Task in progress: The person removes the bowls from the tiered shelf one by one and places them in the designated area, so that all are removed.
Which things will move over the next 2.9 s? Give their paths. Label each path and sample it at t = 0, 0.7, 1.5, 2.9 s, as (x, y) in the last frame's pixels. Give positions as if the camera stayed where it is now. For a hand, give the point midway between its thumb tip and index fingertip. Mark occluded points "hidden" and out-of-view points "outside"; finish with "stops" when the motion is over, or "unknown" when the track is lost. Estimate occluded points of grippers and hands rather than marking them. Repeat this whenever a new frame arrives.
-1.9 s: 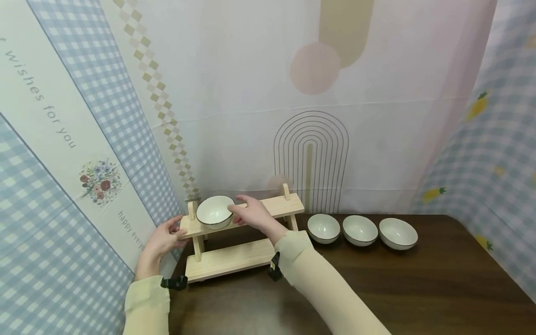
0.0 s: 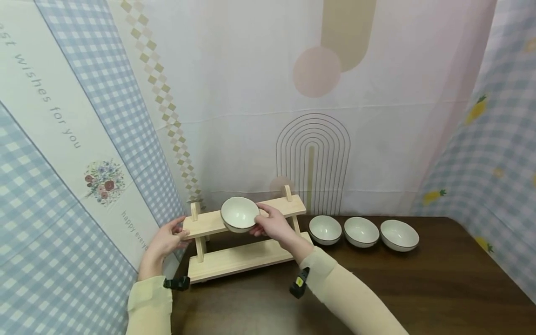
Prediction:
white bowl with dark rim: (240, 214) (316, 219) (394, 230) hidden
right hand: (257, 211) (332, 218) (411, 230) unknown

